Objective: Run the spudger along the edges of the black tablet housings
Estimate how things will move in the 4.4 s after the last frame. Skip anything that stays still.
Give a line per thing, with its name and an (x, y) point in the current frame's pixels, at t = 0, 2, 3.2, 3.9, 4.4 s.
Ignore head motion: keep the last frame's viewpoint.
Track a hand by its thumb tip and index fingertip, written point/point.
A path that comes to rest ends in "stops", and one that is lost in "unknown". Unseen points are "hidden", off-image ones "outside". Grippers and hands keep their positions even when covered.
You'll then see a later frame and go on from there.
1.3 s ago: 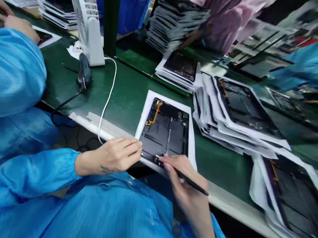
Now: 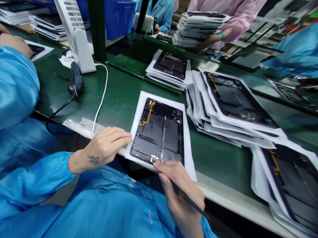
black spudger: (184, 195) hidden hidden hidden (278, 231)
black tablet housing on white sheet: (159, 133) (180, 56) (175, 60) stops
black tablet housing on white sheet: (237, 100) (237, 100) (237, 100) (239, 80) (168, 130)
left hand: (123, 143)/(134, 142) (193, 43)/(187, 38) (228, 107)/(218, 106) (256, 85)/(242, 89) (150, 123)/(150, 124)

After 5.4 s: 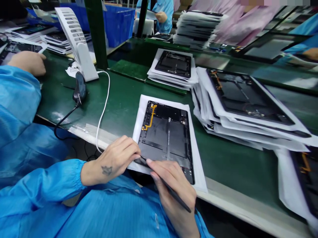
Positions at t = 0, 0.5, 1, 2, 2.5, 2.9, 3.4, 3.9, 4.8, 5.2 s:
black spudger: (167, 186) (177, 190) (166, 186) (151, 170) (149, 180) (146, 181) (155, 183) hidden hidden hidden
left hand: (138, 154)/(138, 157) (140, 150)/(141, 152) (139, 154)/(137, 157) (139, 152)/(142, 151) (132, 150)/(134, 151) (128, 151)/(137, 148) (129, 161)/(138, 153) (135, 161)/(147, 142) (138, 161)/(148, 143) (138, 162)/(147, 144)
right hand: (154, 172)/(147, 163) (161, 172)/(154, 164) (154, 172)/(148, 164) (147, 152)/(143, 163) (151, 163)/(138, 154) (148, 162)/(137, 156) (146, 164)/(142, 154) (152, 161)/(142, 150) (154, 161)/(138, 151) (144, 161)/(138, 156)

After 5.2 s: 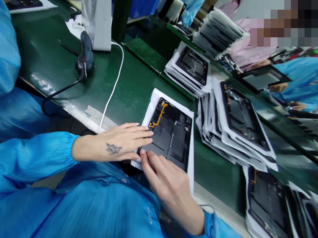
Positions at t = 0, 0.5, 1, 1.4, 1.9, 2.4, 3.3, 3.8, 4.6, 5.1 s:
black spudger: hidden hidden (190, 220) (183, 203) (177, 187) (171, 174) (188, 199) (171, 208) (199, 188) (199, 185)
black tablet housing on white sheet: (168, 136) (169, 136) (184, 150) (189, 153) (185, 148) (181, 143) (189, 149) (185, 146) (223, 164) (252, 43)
left hand: (141, 160)/(153, 143) (138, 155)/(152, 143) (130, 148)/(144, 144) (134, 157)/(141, 152) (135, 159)/(144, 154) (138, 164)/(147, 156) (146, 161)/(145, 158) (150, 166)/(148, 162) (167, 123)/(154, 104) (243, 15)/(236, 11)
right hand: (148, 161)/(141, 154) (148, 162)/(140, 155) (189, 171)/(201, 155) (151, 182)/(149, 171) (159, 181)/(163, 175) (156, 161)/(148, 161) (170, 175)/(165, 172) (159, 183)/(154, 174) (183, 170)/(172, 166) unknown

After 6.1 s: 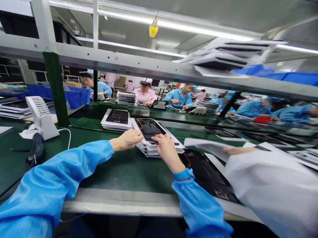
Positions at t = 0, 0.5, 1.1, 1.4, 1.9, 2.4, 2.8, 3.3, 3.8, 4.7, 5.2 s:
black spudger: hidden hidden hidden (188, 185) (138, 205) (132, 211) (135, 209) (106, 211) (108, 207) (105, 217) (102, 217)
black tablet housing on white sheet: (152, 130) (152, 130) (150, 127) (137, 137) (121, 173) stops
left hand: (139, 140)/(139, 141) (134, 144)/(132, 141) (153, 125)/(151, 124) (126, 135)/(128, 131) (100, 170)/(104, 164) (117, 183)/(123, 178) (111, 182)/(109, 187) (99, 189)/(103, 185) (99, 192)/(101, 192) (95, 195)/(96, 197) (84, 200)/(96, 190)
right hand: (156, 141)/(151, 140) (146, 142)/(147, 137) (146, 133)/(148, 131) (184, 173)/(155, 167) (129, 196)/(123, 194) (123, 204)/(116, 197) (127, 201)/(120, 196) (108, 195)/(102, 206) (108, 194)/(103, 204) (110, 199)/(97, 197) (108, 197)/(97, 199)

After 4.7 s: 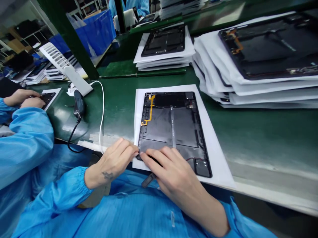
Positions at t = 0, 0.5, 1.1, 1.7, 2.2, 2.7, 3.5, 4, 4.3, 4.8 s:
black spudger: (151, 177) (147, 176) hidden hidden hidden hidden hidden (172, 213) (170, 200) (174, 163)
black tablet housing on white sheet: (172, 132) (172, 131) (169, 128) (159, 129) (155, 128) (155, 129) (164, 132) (166, 133) (164, 132) (157, 129)
left hand: (136, 153)/(139, 154) (126, 156)/(137, 150) (132, 161)/(142, 155) (144, 162)/(148, 138) (145, 162)/(149, 138) (143, 161)/(148, 139) (129, 155)/(135, 142) (130, 160)/(143, 154) (131, 160)/(142, 155) (140, 165)/(147, 155)
right hand: (155, 162)/(140, 155) (152, 160)/(140, 156) (155, 160)/(149, 142) (158, 158)/(143, 154) (156, 158)/(142, 153) (145, 160)/(144, 156) (170, 160)/(165, 141) (154, 177)/(143, 168) (162, 173)/(149, 163) (157, 157)/(149, 159)

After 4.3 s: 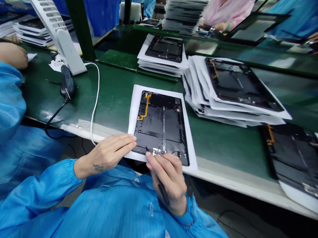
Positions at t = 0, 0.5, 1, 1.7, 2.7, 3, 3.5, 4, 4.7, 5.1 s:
black spudger: (159, 182) (169, 152) (160, 156) (186, 174) (191, 176) (185, 174) (199, 159) (203, 161) hidden hidden
black tablet housing on white sheet: (160, 126) (152, 122) (148, 122) (152, 125) (160, 125) (168, 128) (185, 34) (175, 37) (183, 32) (183, 32)
black tablet housing on white sheet: (241, 84) (241, 84) (241, 84) (241, 84) (241, 84) (241, 84) (241, 84) (241, 84) (236, 79) (232, 67)
left hand: (125, 149)/(136, 145) (134, 154)/(141, 145) (131, 155)/(138, 148) (141, 151)/(145, 147) (127, 127)/(142, 114) (141, 111)/(134, 96) (173, 14)/(170, 14) (180, 11)/(173, 2) (184, 97)/(204, 92) (222, 70)/(213, 78)
right hand: (151, 162)/(146, 151) (152, 147)/(145, 148) (145, 148)/(139, 150) (164, 157)/(156, 156) (169, 162)/(162, 158) (168, 160)/(162, 160) (185, 149)/(181, 146) (194, 160)/(177, 147) (219, 101)/(222, 94) (230, 84)/(235, 73)

